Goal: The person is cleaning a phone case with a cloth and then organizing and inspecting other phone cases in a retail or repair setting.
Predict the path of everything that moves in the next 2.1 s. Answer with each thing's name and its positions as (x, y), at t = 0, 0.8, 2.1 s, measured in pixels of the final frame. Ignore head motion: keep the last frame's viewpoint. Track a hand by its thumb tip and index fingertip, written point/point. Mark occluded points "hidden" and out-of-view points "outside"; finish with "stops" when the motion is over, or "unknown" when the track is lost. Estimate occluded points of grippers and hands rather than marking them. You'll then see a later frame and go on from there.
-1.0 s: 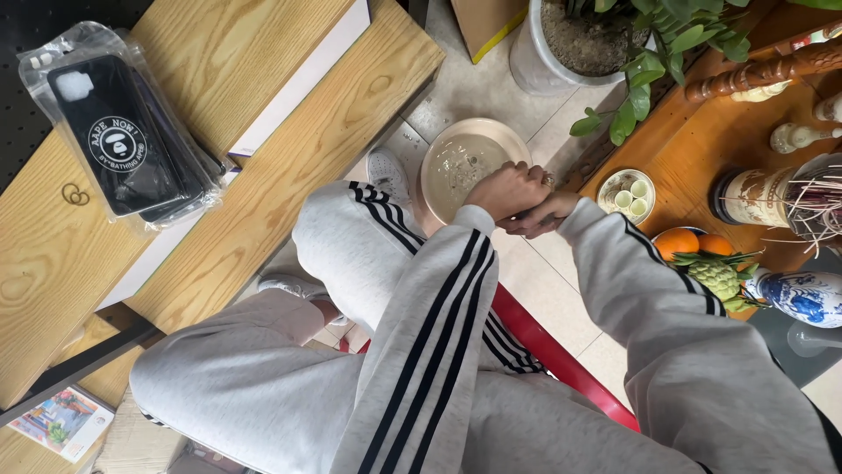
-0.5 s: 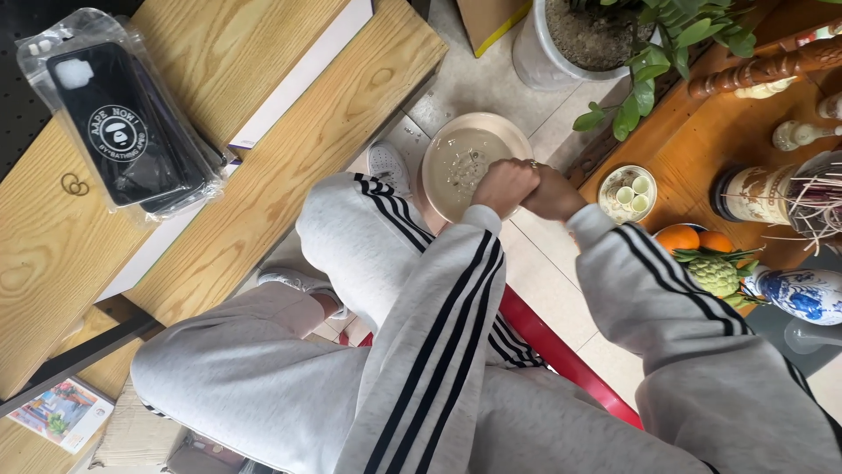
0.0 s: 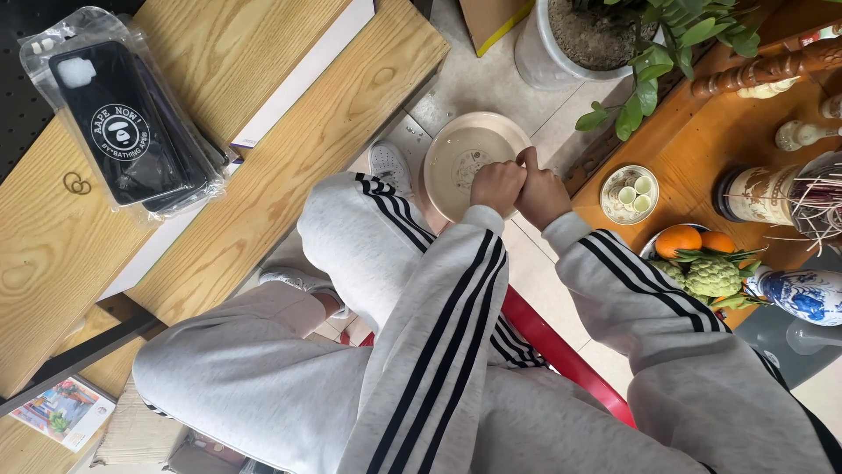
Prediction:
right hand: (516, 184)/(522, 163) (524, 182)/(521, 160) (507, 206)/(509, 199)

